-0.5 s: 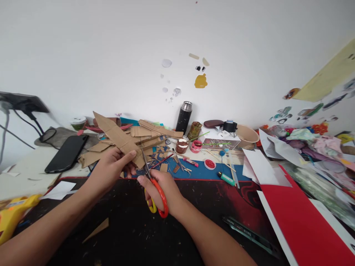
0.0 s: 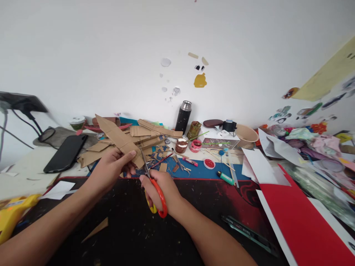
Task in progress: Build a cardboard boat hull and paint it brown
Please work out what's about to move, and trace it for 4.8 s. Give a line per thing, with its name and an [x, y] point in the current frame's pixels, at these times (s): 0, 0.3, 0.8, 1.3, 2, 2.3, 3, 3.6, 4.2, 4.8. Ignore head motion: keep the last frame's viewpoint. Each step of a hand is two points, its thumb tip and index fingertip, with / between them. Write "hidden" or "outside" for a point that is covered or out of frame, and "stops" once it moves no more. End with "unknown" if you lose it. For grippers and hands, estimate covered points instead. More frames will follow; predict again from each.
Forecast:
pointed brown cardboard piece: [120, 139] [120, 139] [121, 140] [121, 139] [124, 141] [123, 142] [124, 143] [125, 144] [124, 142] [128, 145]
left hand: [141, 153]/[135, 157] [141, 154]/[135, 157] [142, 153]/[135, 158] [141, 153]/[135, 158] [142, 154]/[136, 159] [143, 154]/[137, 160] [145, 155]/[138, 162] [144, 156]/[138, 162] [143, 155]/[136, 160] [146, 158]/[138, 166]
right hand: [137, 178]/[146, 188] [139, 178]/[146, 189] [138, 180]/[146, 189] [138, 180]/[146, 189] [134, 180]/[143, 186] [137, 178]/[145, 187] [140, 180]/[145, 188] [142, 179]/[144, 188] [140, 180]/[143, 188] [134, 180]/[138, 187]

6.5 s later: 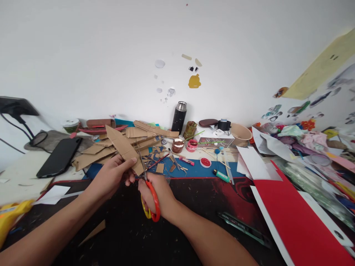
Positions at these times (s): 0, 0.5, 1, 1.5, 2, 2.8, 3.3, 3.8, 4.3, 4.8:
pointed brown cardboard piece: [125, 148] [125, 148] [128, 150] [120, 144] [130, 145] [133, 152] [113, 139] [106, 135] [108, 136] [109, 137]
scissors with red and yellow handles: [148, 184] [147, 185] [146, 187] [157, 171] [154, 173] [150, 179] [148, 178] [141, 187] [135, 193] [135, 197]
left hand: [143, 160]/[135, 165] [143, 159]/[135, 166] [146, 162]/[139, 169] [141, 153]/[133, 159] [140, 154]/[135, 163] [137, 153]/[136, 158] [115, 136]/[124, 139] [105, 127]/[119, 135] [102, 128]/[120, 134] [100, 129]/[119, 134]
right hand: [137, 182]/[137, 189] [138, 182]/[137, 190] [135, 183]/[134, 190] [149, 161]/[146, 171] [143, 166]/[147, 175] [136, 172]/[142, 180] [139, 171]/[136, 182] [136, 179]/[123, 189] [124, 198]/[119, 197] [116, 201]/[118, 199]

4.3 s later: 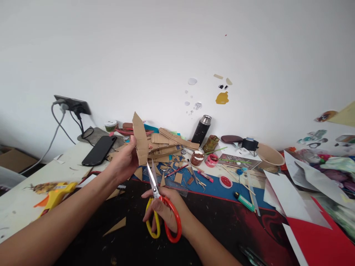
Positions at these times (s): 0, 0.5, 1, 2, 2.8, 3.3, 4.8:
pointed brown cardboard piece: [141, 140] [142, 141] [148, 145] stops
left hand: [139, 132]/[150, 138] [137, 133]/[149, 139] [141, 139]/[154, 145] [144, 139]/[156, 147] [143, 140]/[156, 147] [143, 140]/[156, 146] [143, 139]/[159, 143]
right hand: [151, 200]/[141, 198] [143, 201]/[140, 200] [143, 201]/[140, 201] [145, 199]/[141, 200] [143, 200]/[144, 203] [144, 198]/[148, 206] [142, 202]/[148, 209]

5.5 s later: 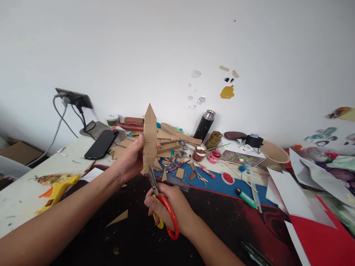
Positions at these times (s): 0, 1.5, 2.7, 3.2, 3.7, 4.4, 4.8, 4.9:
right hand: [140, 199]/[147, 201] [147, 196]/[157, 205] [133, 212]/[143, 201] [138, 203]/[144, 203] [138, 203]/[145, 201] [139, 202]/[145, 203] stops

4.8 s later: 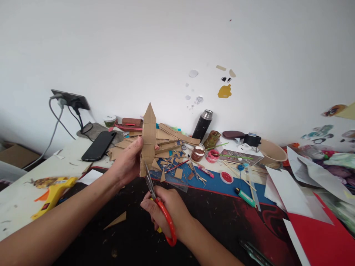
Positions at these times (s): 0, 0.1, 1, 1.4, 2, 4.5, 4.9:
right hand: [136, 204]/[143, 207] [136, 203]/[143, 207] [143, 196]/[154, 206] [144, 196]/[153, 207] [132, 210]/[142, 203] [147, 193]/[155, 206] [147, 193]/[154, 206]

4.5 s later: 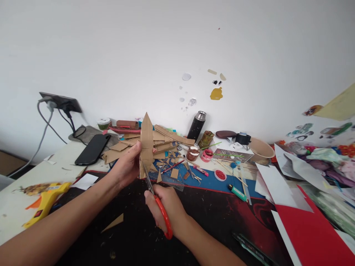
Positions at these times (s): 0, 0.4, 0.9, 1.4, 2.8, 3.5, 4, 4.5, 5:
pointed brown cardboard piece: [146, 145] [147, 146] [147, 145] [147, 145] [150, 148] [149, 147] [149, 147] [153, 150] [153, 150]
left hand: [142, 142]/[152, 143] [143, 142]/[154, 143] [142, 142]/[154, 144] [143, 142]/[154, 143] [147, 145]/[157, 148] [146, 143]/[156, 147] [145, 143]/[155, 149] [150, 147]/[159, 150] [150, 148]/[160, 149]

